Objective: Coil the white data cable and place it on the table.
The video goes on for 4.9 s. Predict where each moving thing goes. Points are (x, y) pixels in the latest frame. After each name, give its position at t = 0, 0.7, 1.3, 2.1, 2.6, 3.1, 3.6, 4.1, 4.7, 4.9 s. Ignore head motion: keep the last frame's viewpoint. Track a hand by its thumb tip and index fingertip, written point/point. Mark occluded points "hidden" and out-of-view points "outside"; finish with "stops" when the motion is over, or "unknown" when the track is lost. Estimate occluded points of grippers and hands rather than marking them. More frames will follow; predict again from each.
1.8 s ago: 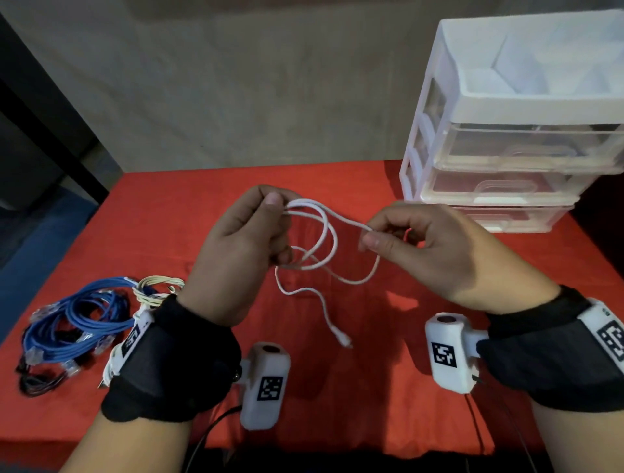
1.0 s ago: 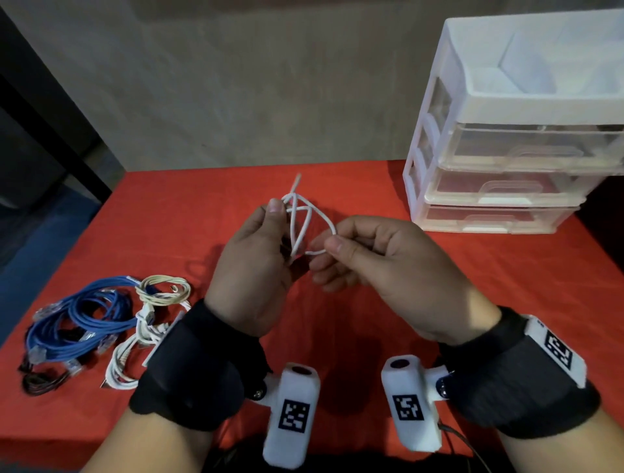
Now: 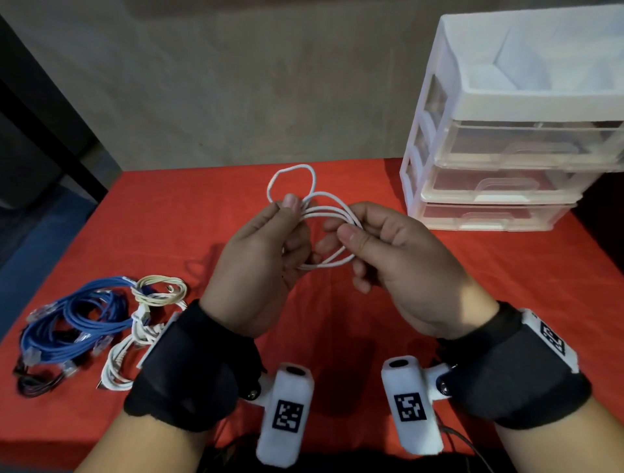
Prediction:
white data cable: (326, 226) (342, 281) (343, 252) (332, 243) (285, 216) (301, 218) (324, 229) (328, 234) (275, 207) (271, 213)
left hand: (297, 199)/(310, 220) (334, 231)/(339, 274) (316, 206)/(334, 238) (297, 207)/(306, 241) (243, 185)/(264, 213) (261, 194)/(283, 221) (289, 208)/(311, 232) (298, 201)/(316, 226) (245, 187)/(254, 200) (237, 189)/(252, 207)
right hand: (342, 231)/(328, 231) (360, 222)/(358, 236) (341, 227)/(340, 247) (362, 225)/(352, 234) (387, 233)/(382, 235) (404, 200)/(384, 193) (391, 189)/(391, 178) (332, 234)/(323, 183) (383, 207)/(381, 231) (436, 175)/(430, 202)

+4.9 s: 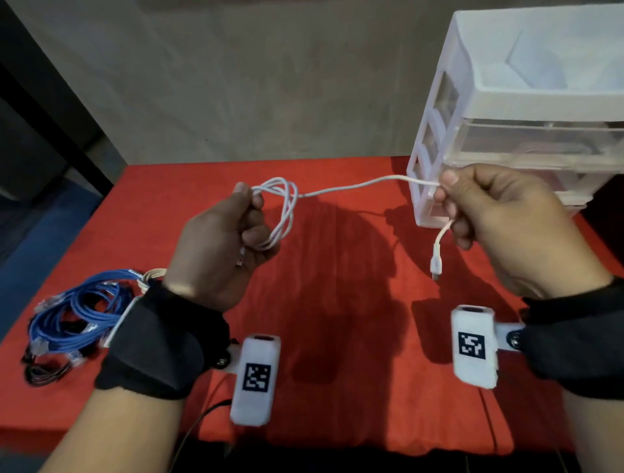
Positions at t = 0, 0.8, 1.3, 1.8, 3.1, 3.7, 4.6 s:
white data cable: (279, 209) (309, 210) (314, 204) (375, 286) (343, 248) (356, 260) (359, 259)
left hand: (245, 184)/(260, 202) (265, 191)/(290, 208) (276, 197)/(306, 206) (364, 241)/(370, 238) (323, 212)/(339, 234) (345, 225)/(356, 262) (333, 219)/(333, 252)
right hand: (446, 174)/(439, 200) (330, 234)/(342, 234) (317, 241)/(329, 243) (368, 223)/(350, 220) (361, 222)/(351, 216) (359, 213)/(362, 242) (363, 225)/(353, 238)

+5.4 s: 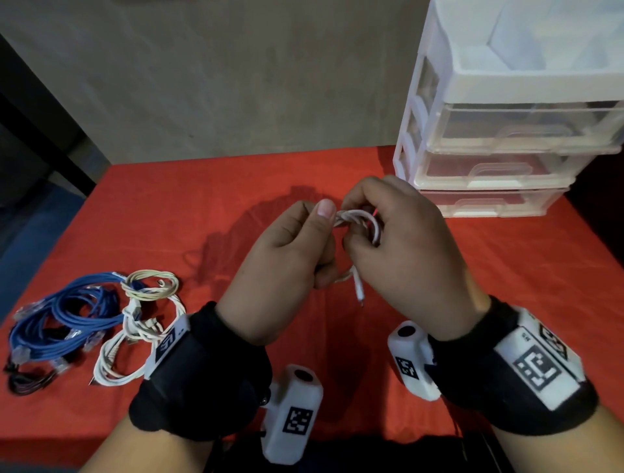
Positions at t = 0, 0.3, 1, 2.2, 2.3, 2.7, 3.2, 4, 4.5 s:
white data cable: (356, 234) (335, 244) (328, 243) (323, 235) (316, 239) (301, 226) (319, 223) (327, 223) (322, 227)
left hand: (327, 206)/(324, 242) (301, 199)/(305, 232) (300, 198)/(306, 238) (306, 208)/(320, 219) (297, 202)/(311, 221) (283, 190)/(283, 216) (270, 182)/(302, 206) (317, 236)/(309, 223) (325, 235)/(313, 236)
right hand: (357, 230)/(348, 223) (326, 225)/(326, 229) (347, 230)/(345, 209) (354, 221)/(358, 200) (355, 230)/(353, 215) (346, 240)/(332, 218) (319, 249)/(335, 208) (335, 240)/(338, 228) (330, 244)/(332, 236)

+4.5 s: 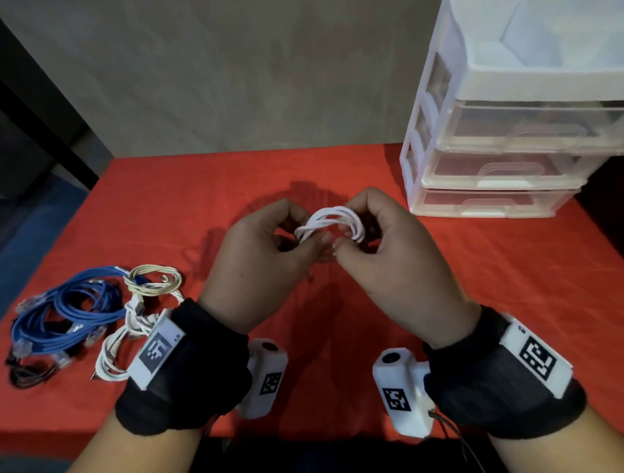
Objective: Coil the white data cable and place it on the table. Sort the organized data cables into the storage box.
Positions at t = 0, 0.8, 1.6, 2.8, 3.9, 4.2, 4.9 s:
white data cable: (330, 224) (328, 213) (269, 222) hidden hidden (183, 287) hidden
clear plastic drawer: (490, 203) (490, 203) (490, 203) (511, 211) (514, 239) stops
left hand: (332, 233)/(320, 233) (305, 199)/(318, 205) (243, 213)/(244, 227) (569, 114)/(583, 66) (462, 163)/(485, 124) unknown
right hand: (337, 242)/(339, 234) (346, 224)/(333, 220) (318, 256)/(303, 246) (523, 217)/(520, 215) (552, 310)/(543, 304) unknown

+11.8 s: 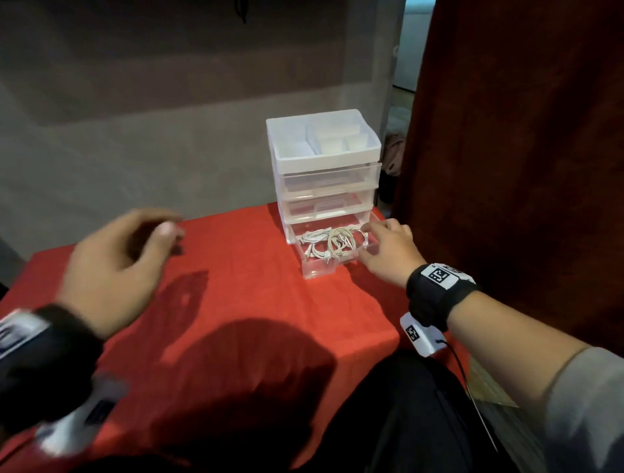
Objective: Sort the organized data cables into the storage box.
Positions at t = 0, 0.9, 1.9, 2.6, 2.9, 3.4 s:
clear plastic drawer: (330, 206) (330, 206) (330, 206) (338, 213) (346, 223) (347, 228)

